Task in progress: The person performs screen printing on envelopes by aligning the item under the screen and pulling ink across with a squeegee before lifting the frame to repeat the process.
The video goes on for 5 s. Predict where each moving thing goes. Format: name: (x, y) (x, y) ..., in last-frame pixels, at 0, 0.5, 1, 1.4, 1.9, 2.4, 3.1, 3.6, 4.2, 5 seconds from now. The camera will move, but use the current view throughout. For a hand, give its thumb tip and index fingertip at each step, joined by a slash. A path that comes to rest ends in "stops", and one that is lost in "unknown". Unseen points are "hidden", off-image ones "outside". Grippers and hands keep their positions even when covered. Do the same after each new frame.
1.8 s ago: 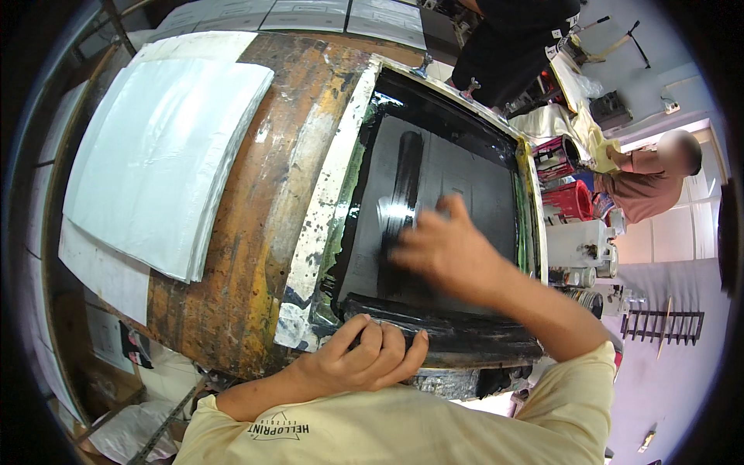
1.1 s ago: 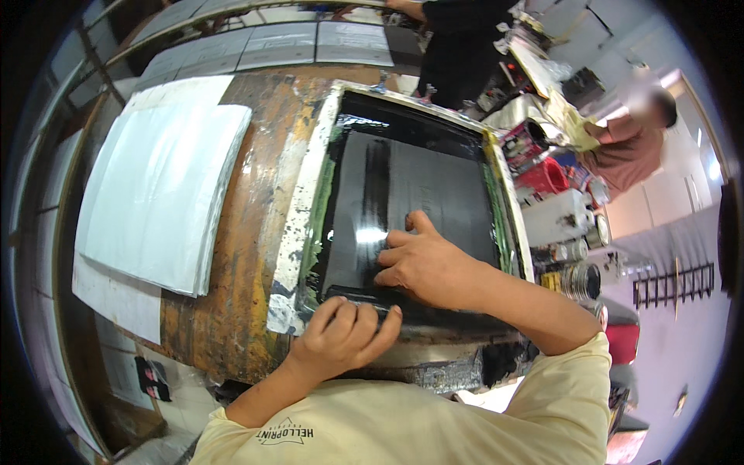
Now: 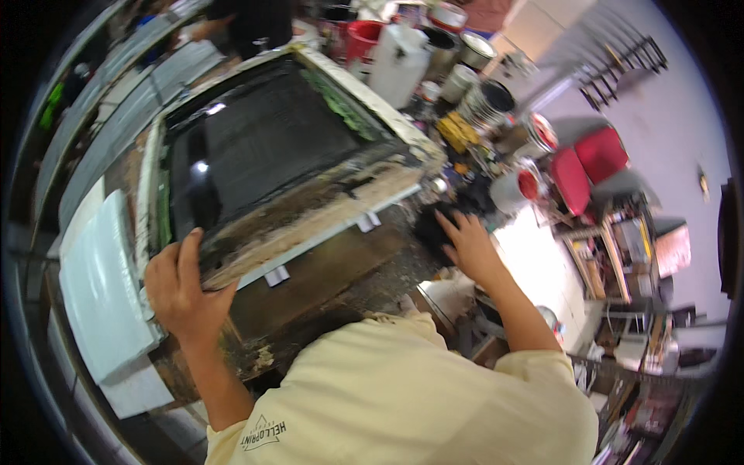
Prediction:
wooden screen printing frame: (265, 149) (225, 156) (203, 169) (205, 172) (199, 164) (197, 159) (198, 151) (200, 149) (204, 151) (265, 124)
black ink-stained squeegee: (302, 195) (276, 208) (242, 223) (248, 226) (244, 219) (239, 214) (243, 205) (242, 206) (249, 209) (280, 159)
crumpled black rag: (437, 232) hidden hidden hidden hidden hidden hidden hidden hidden (449, 222)
left hand: (231, 267)/(193, 228) (263, 275)/(209, 241) (226, 264)/(226, 244) (234, 263)/(233, 246) (223, 265)/(224, 242) (218, 262)/(219, 237) (215, 254)/(210, 233) (213, 256)/(212, 235) (232, 257)/(212, 237) (227, 254)/(164, 206)
right hand: (448, 253)/(439, 223) (283, 248)/(275, 246) (211, 195)/(204, 174) (203, 186)/(196, 167) (199, 175)/(192, 155) (202, 168)/(195, 149) (206, 158)/(200, 142) (207, 159)/(200, 144) (246, 199)/(237, 191) (445, 240)/(448, 220)

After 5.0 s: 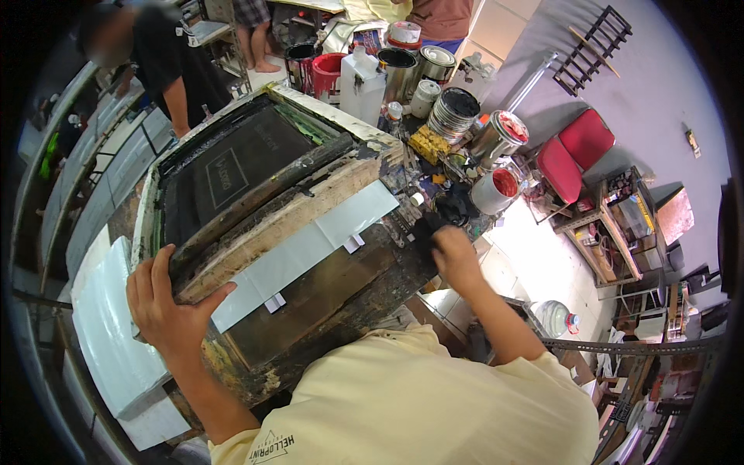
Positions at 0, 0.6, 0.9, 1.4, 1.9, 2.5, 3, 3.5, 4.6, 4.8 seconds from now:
wooden screen printing frame: (244, 169) (219, 186) (200, 182) (182, 196) (238, 208) (249, 213) (245, 207) (251, 211) (241, 211) (231, 218)
black ink-stained squeegee: (262, 198) (249, 183) (229, 175) (216, 200) (266, 216) (231, 155) (294, 270) (283, 255) (282, 251) (275, 265)
crumpled black rag: (432, 232) (428, 240) (413, 244) stops
left hand: (226, 285)/(167, 247) (221, 276)/(164, 238) (217, 261)/(154, 218) (228, 330)/(168, 295) (265, 339)/(219, 324) (268, 346)/(217, 326) (262, 337)/(213, 322) (266, 346)/(225, 331) (261, 339)/(206, 321) (242, 329)/(197, 317)
right hand: (432, 251)/(431, 231) (437, 245)/(434, 234) (354, 222)/(351, 174) (215, 208)/(202, 158) (276, 223)/(243, 214) (223, 175)/(223, 160) (286, 289)/(277, 267) (284, 272)/(262, 250) (279, 267)/(272, 249) (269, 278)/(270, 254)

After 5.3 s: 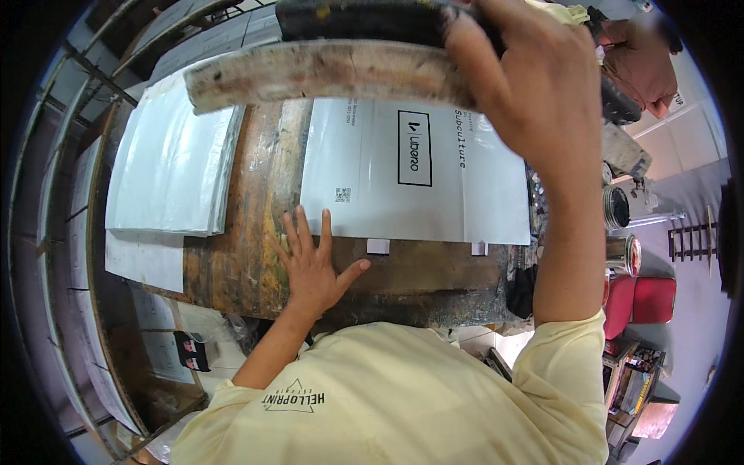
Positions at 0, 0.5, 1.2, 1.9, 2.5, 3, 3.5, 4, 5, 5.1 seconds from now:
wooden screen printing frame: (389, 52) outside (360, 20) (412, 122) (407, 142) (408, 153) (404, 147) (412, 145) (373, 2) outside
black ink-stained squeegee: (430, 23) outside outside (439, 192) (420, 239) (411, 140) (416, 78) (424, 230) outside outside
white plastic mailer envelope: (415, 163) (428, 134) (304, 166) (217, 139) (217, 139) (217, 139) (217, 139) (217, 139) hidden hidden
white plastic mailer envelope: hidden hidden (451, 134) hidden hidden hidden hidden hidden (415, 146) (417, 139)
left hand: (366, 259)/(319, 207) (365, 233)/(330, 193) (175, 166)/(171, 141) (322, 230)/(290, 177) (333, 267)/(294, 213) (325, 283)/(292, 237) (331, 284)/(283, 220) (327, 254)/(288, 209) (370, 215)/(342, 179) (354, 188)/(339, 164)
right hand: (453, 24)/(486, 29) outside outside (412, 207)/(434, 148) (404, 260)/(406, 232) (402, 156)/(401, 131) (396, 81)/(406, 72) (403, 235)/(421, 217) outside outside

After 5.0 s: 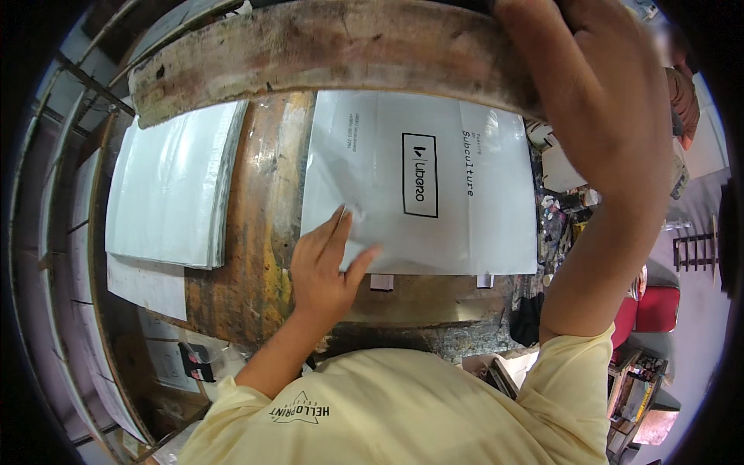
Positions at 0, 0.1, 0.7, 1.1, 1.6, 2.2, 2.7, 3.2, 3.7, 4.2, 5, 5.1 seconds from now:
wooden screen printing frame: (372, 41) (368, 29) (367, 81) (385, 113) (413, 173) (412, 178) (412, 172) (416, 174) (439, 133) (381, 32) (365, 38) (359, 51)
black ink-stained squeegee: (477, 5) outside (477, 37) (504, 91) (421, 272) (415, 148) (423, 90) (431, 263) (503, 104) outside outside (480, 6)
white plastic mailer envelope: (421, 183) (423, 178) (267, 191) (215, 194) (215, 194) (215, 194) (215, 194) (215, 194) (215, 194) hidden hidden hidden
white plastic mailer envelope: hidden hidden (421, 219) (421, 219) (421, 219) (421, 219) (421, 219) (421, 219) (421, 219) (421, 184) (327, 193) (294, 192)
left hand: (373, 255)/(343, 217) (356, 230)/(340, 204) (150, 182)/(148, 157) (214, 195)/(185, 120) (332, 295)/(297, 252) (332, 314)/(291, 263) (337, 314)/(284, 253) (334, 292)/(290, 243) (354, 265)/(294, 209) (364, 288)/(328, 250) (167, 183)/(171, 169) (147, 179)/(152, 168)
right hand: outside/(522, 23) outside/(530, 22) (511, 55)/(526, 30) (475, 101)/(519, 7) (403, 295)/(409, 269) (403, 163)/(403, 138) (402, 92)/(413, 84) (408, 269)/(425, 252) (472, 98)/(510, 90) outside/(532, 23) outside (501, 15)/outside

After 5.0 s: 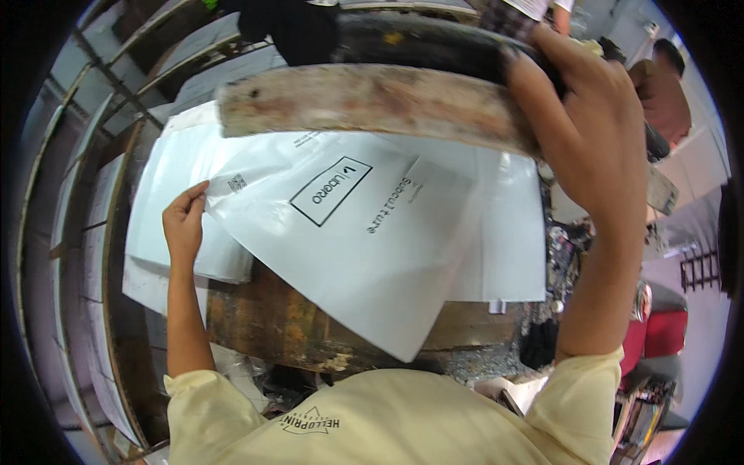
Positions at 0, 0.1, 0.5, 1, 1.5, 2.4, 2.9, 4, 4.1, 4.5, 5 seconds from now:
wooden screen printing frame: (413, 93) (404, 101) (415, 118) (437, 207) (430, 207) (440, 207) (481, 192) (428, 94) (411, 100) (410, 124) (431, 205)
black ink-stained squeegee: (500, 52) (499, 68) (512, 93) (450, 291) (440, 216) (447, 236) (506, 204) (477, 51) (487, 57) (506, 92) (454, 285)
white plastic mailer envelope: (355, 221) (321, 219) (249, 190) (242, 201) (242, 201) (242, 201) (242, 201) hidden hidden hidden hidden
white plastic mailer envelope: (502, 238) (502, 238) (502, 238) (502, 238) (502, 238) (502, 238) (502, 238) (395, 225) (357, 231) (251, 215) (233, 209)
left hand: (200, 197)/(205, 184) (179, 190)/(185, 180) (155, 171)/(149, 165) (359, 309)/(324, 263) (351, 330)/(318, 282) (347, 318)/(310, 272) (329, 260)/(275, 203) (255, 231)/(240, 201) (219, 224)/(209, 194) (160, 189)/(148, 169) (361, 310)/(322, 253)
right hand: (503, 44)/(516, 22) (515, 79)/(526, 47) (516, 96)/(537, 81) (437, 303)/(441, 281) (428, 230)/(429, 204) (421, 240)/(435, 226) (469, 208)/(501, 194) (516, 68)/(528, 53) (516, 73)/(527, 46) (515, 104)/(533, 79) (440, 299)/(448, 272)

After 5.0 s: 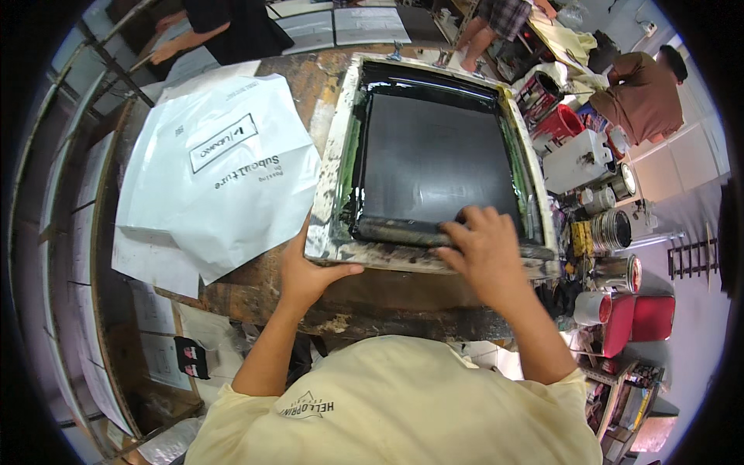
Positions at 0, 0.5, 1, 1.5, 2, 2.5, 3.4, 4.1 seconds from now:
wooden screen printing frame: (434, 160) (428, 175) (423, 172) (434, 167) (463, 120) (437, 55) (424, 70) (430, 167)
black ink-stained squeegee: (456, 238) (436, 185) (442, 94) (442, 244) (502, 138) (497, 25) (501, 46) (435, 248)
white plastic mailer envelope: (440, 193) (440, 193) (440, 193) (440, 193) (440, 193) (445, 164) (228, 169) (215, 166)
left hand: (363, 265)/(323, 209) (352, 293)/(317, 242) (356, 296)/(310, 233) (355, 273)/(315, 223) (378, 247)/(327, 194) (397, 223)/(371, 184) (166, 137)/(146, 111) (350, 286)/(318, 238)
right hand: (442, 253)/(450, 225) (424, 198)/(425, 173) (422, 93)/(432, 87) (424, 249)/(438, 234) (477, 138)/(502, 124) (507, 32)/(524, 35) (509, 53)/(525, 33) (420, 263)/(421, 233)

